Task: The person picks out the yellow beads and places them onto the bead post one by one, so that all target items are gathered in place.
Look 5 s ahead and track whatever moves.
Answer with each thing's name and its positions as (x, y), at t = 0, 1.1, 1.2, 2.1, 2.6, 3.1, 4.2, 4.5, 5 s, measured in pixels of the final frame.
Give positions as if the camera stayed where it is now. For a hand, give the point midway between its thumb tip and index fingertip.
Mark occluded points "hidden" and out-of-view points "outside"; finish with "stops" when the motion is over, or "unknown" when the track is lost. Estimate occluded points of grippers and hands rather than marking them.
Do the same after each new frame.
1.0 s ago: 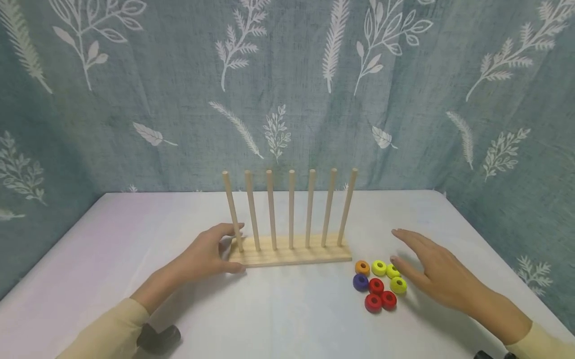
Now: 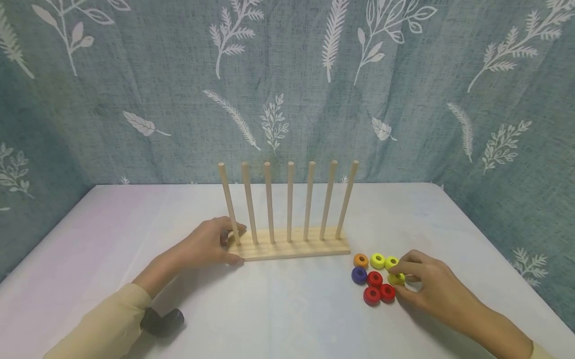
yellow bead: (396, 279) (397, 279) (397, 279) (387, 244) (374, 226) (359, 211) (324, 181) (310, 175) (289, 167)
right hand: (382, 283) (382, 282) (382, 282) (375, 252) (362, 234) (345, 220) (305, 189) (290, 185) (264, 177)

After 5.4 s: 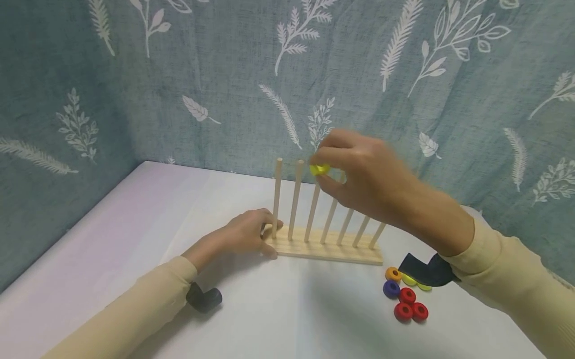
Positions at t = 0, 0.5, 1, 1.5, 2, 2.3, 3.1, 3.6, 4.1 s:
yellow bead: (320, 169) (299, 161) (286, 152) (284, 153) (283, 158) (273, 234) stops
right hand: (305, 174) (284, 167) (270, 159) (267, 160) (267, 166) (267, 166) (284, 160) (336, 150) (402, 152)

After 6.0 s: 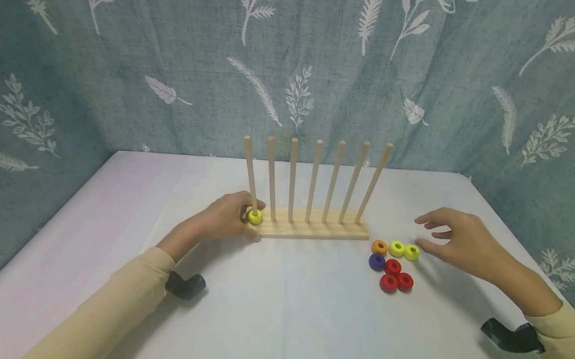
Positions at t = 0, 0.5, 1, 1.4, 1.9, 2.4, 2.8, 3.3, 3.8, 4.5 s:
yellow bead: (411, 252) (411, 252) (411, 251) (412, 251) (412, 249) (418, 240) (423, 228) (418, 212) (405, 195) (372, 178)
right hand: (409, 233) (398, 249) (395, 251) (395, 253) (396, 251) (402, 241) (409, 230) (404, 215) (392, 198) (361, 185)

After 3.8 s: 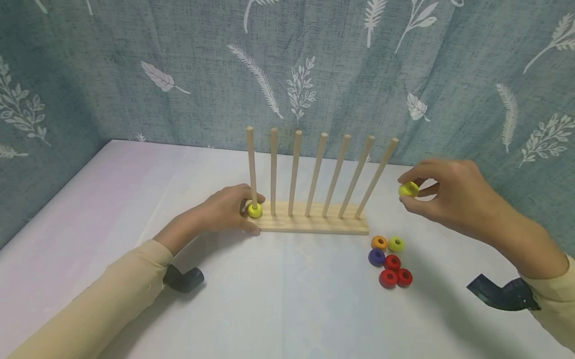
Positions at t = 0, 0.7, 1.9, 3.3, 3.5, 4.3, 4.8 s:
yellow bead: (409, 190) (379, 173) (308, 151) (261, 126) (259, 124) (257, 128) (255, 203)
right hand: (394, 194) (365, 180) (291, 161) (239, 133) (237, 131) (235, 134) (239, 137)

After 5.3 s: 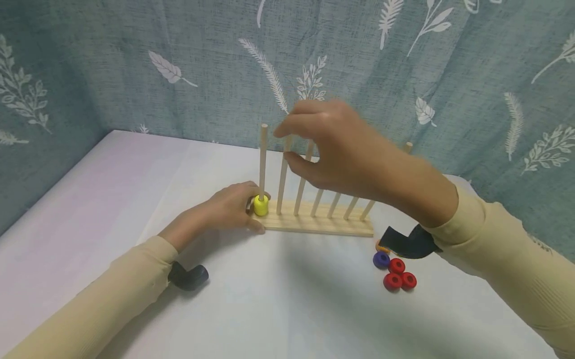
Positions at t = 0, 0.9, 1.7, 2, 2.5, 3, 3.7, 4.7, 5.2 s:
yellow bead: (401, 248) (401, 248) (401, 248) (401, 248) (401, 248) (402, 247) (403, 246) (410, 238) (413, 228)
right hand: (274, 151) (374, 190) (402, 219) (399, 227) (393, 243) (388, 249) (386, 248) (395, 239) (396, 230)

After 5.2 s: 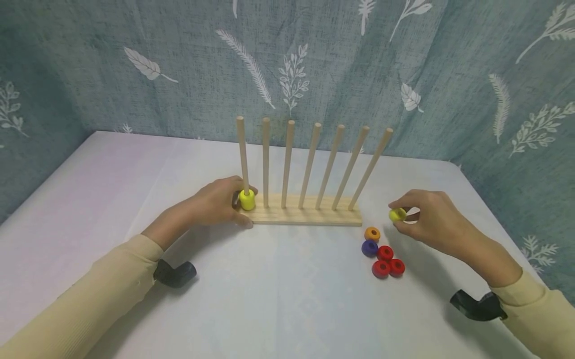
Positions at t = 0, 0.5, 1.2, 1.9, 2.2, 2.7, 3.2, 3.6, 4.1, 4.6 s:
yellow bead: (398, 214) (392, 207) (387, 186) (366, 170) (354, 160) (334, 143) (310, 129) (287, 119) (254, 111) (237, 111)
right hand: (383, 218) (379, 210) (375, 190) (356, 174) (343, 167) (323, 149) (300, 133) (277, 124) (245, 117) (228, 117)

